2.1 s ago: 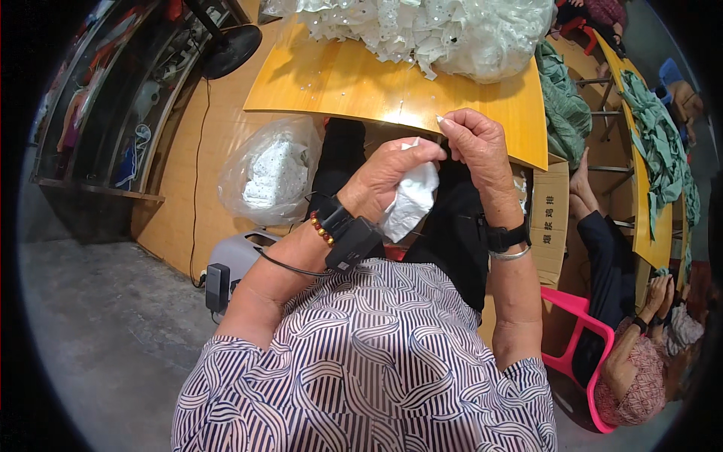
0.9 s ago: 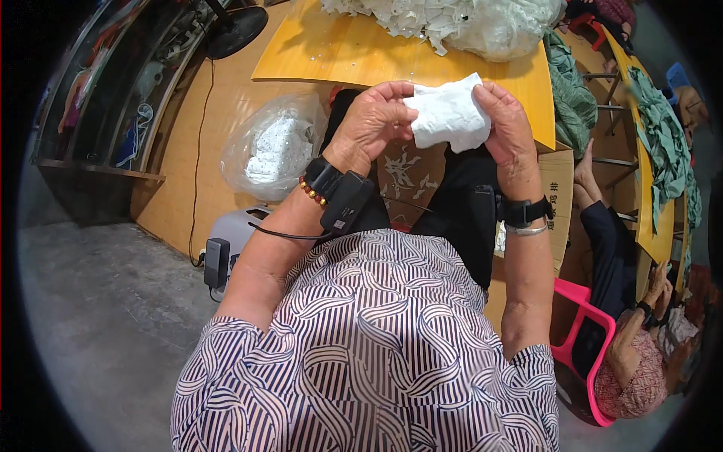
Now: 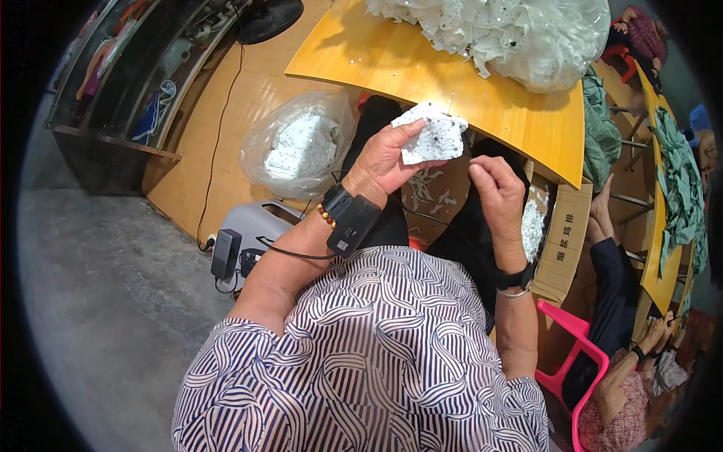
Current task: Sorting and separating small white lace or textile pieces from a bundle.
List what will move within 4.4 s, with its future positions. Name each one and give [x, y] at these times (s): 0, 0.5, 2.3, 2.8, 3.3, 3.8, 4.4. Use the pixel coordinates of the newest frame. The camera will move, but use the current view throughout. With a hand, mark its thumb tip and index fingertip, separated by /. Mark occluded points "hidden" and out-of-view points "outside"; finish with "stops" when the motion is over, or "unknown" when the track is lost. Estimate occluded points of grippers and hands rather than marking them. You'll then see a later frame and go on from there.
white sequined lace piece: [432, 134] [450, 146] hidden hidden hidden hidden hidden
white sequined lace piece: hidden hidden [478, 73] [461, 127] [435, 126] [466, 194] [428, 183]
left hand: [419, 121]/[435, 115] [445, 169]/[457, 136] [338, 139]/[348, 131] [436, 107]/[468, 116] [421, 119]/[424, 103] [453, 163]/[466, 106] [464, 159]/[468, 153]
right hand: [470, 171]/[475, 164] [494, 127]/[478, 117] [485, 75]/[485, 74] [466, 131]/[459, 112] [470, 148]/[467, 133] [470, 173]/[449, 162] [478, 153]/[464, 139]

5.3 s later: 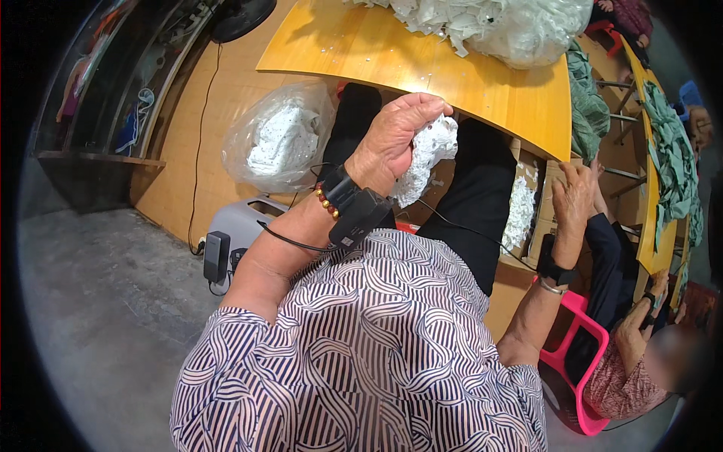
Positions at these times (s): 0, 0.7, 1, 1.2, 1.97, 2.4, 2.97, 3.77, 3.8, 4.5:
white sequined lace piece: [429, 155] [434, 173] [426, 164] [434, 179] [446, 193] [443, 196] [461, 167] [465, 157] stops
left hand: [436, 104]/[444, 106] [455, 146]/[460, 122] [440, 132]/[445, 105] [447, 136]/[455, 125] [470, 168]/[472, 170] [469, 168]/[471, 169] [465, 130]/[475, 127] [448, 130]/[455, 112] [448, 131]/[455, 113] [436, 124]/[444, 110]
right hand: [566, 171]/[572, 166] [467, 142]/[463, 140] [467, 136]/[469, 135] [486, 138]/[484, 135] [490, 144]/[485, 138] [471, 156]/[476, 153] [549, 193]/[553, 194] [485, 167]/[486, 160] [486, 166]/[487, 159] [511, 141]/[502, 134]

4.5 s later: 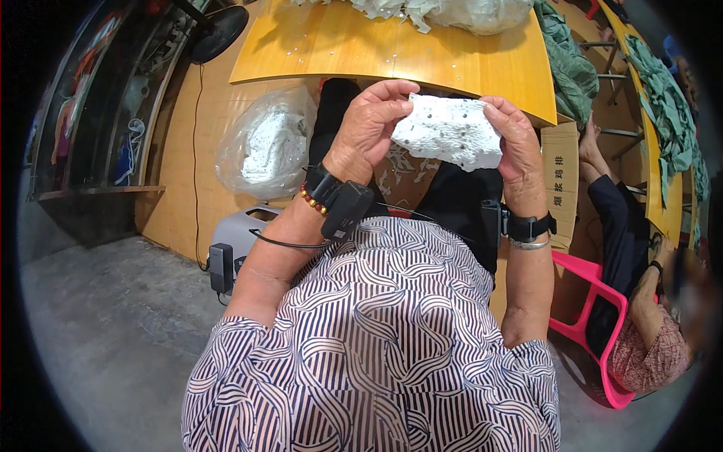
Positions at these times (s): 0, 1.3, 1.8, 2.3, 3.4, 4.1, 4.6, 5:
white sequined lace piece: [447, 131] [328, 112] hidden hidden hidden hidden hidden hidden
white sequined lace piece: hidden hidden hidden [416, 2] [412, 87] [424, 107] [402, 125] [397, 124]
left hand: [409, 104]/[416, 89] [319, 113]/[313, 84] [272, 163]/[275, 167] [275, 136]/[276, 128] [406, 60]/[408, 52] [411, 78]/[424, 73] [414, 93]/[424, 87] [404, 95]/[414, 89]
right hand: [490, 109]/[481, 103] [433, 115]/[427, 99] [423, 46]/[419, 38] [412, 15]/[419, 21] [410, 133]/[420, 130] [426, 84]/[427, 83] [446, 81]/[436, 79] [446, 104]/[438, 107]

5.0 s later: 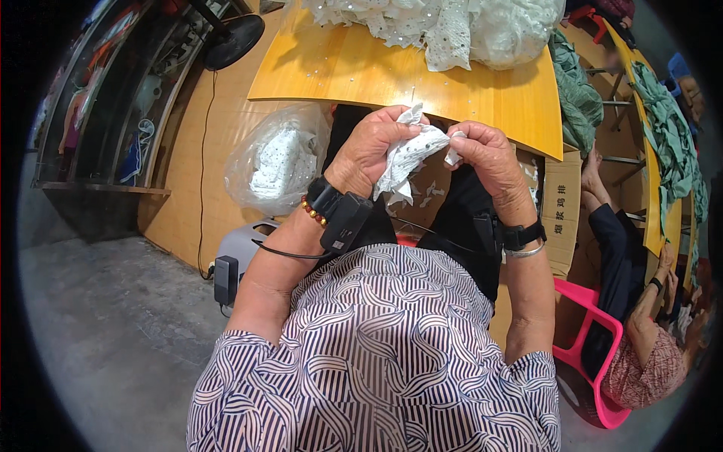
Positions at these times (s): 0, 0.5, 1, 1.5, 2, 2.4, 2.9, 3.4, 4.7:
white sequined lace piece: [409, 155] [406, 175] [407, 147] [418, 142] [438, 154] [437, 182] [417, 169] [431, 163] [413, 194]
left hand: [418, 127]/[427, 122] [438, 155]/[438, 152] [410, 105]/[426, 101] [416, 101]/[432, 96] [401, 167]/[419, 131] [439, 173]/[448, 130] [426, 141]/[429, 138] [409, 147]/[412, 142] [435, 174]/[438, 167]
right hand: [457, 139]/[448, 140] [443, 145]/[442, 150] [539, 175]/[541, 169] [431, 151]/[435, 145] [456, 126]/[448, 125] [427, 159]/[421, 156] [434, 163]/[445, 142] [458, 135]/[454, 127] [447, 162]/[448, 161]

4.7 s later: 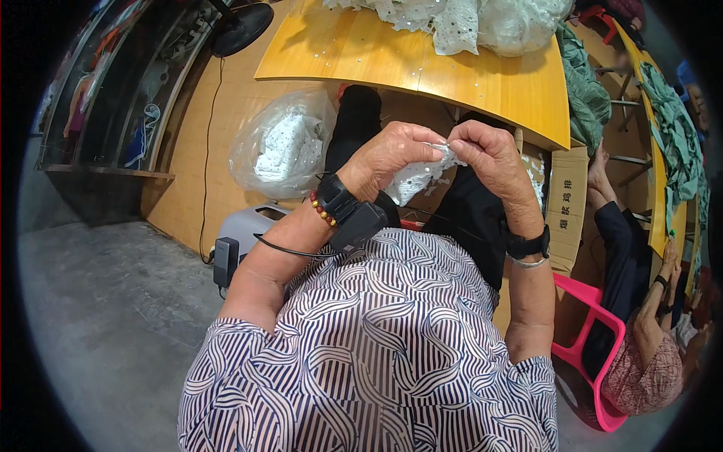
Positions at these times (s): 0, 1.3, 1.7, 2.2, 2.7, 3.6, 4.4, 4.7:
white sequined lace piece: [419, 175] [432, 136] [437, 157] [425, 172] [437, 175] [423, 176] [434, 174] [433, 164]
left hand: [442, 156]/[445, 150] [424, 107]/[443, 99] [439, 153]/[448, 133] [448, 149]/[450, 143] [462, 182]/[476, 133] [443, 163]/[456, 137] [436, 167]/[465, 132] [441, 153]/[462, 117]
right hand: [455, 145]/[456, 144] [465, 134]/[454, 125] [460, 132]/[455, 137] [459, 138]/[462, 138] [536, 165]/[541, 141] [524, 159]/[520, 160] [482, 140]/[469, 144] [480, 146]/[450, 155]

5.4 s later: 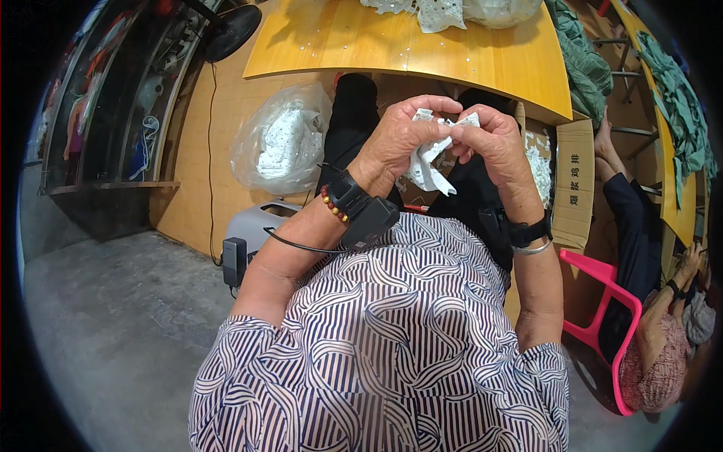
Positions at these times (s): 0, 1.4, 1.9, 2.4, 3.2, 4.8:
white sequined lace piece: [429, 158] [422, 114] [431, 120] [395, 121] hidden hidden
white sequined lace piece: [441, 14] [441, 14] [441, 14] [441, 14] [441, 14] [418, 80]
left hand: [451, 129]/[456, 108] [394, 76]/[402, 64] [402, 124]/[407, 81] [364, 127]/[367, 77] [279, 170]/[282, 172] [420, 80]/[426, 67]
right hand: [456, 130]/[455, 129] [461, 122]/[453, 120] [480, 106]/[470, 105] [443, 105]/[437, 102] [451, 73]/[447, 70] [434, 76]/[432, 53]

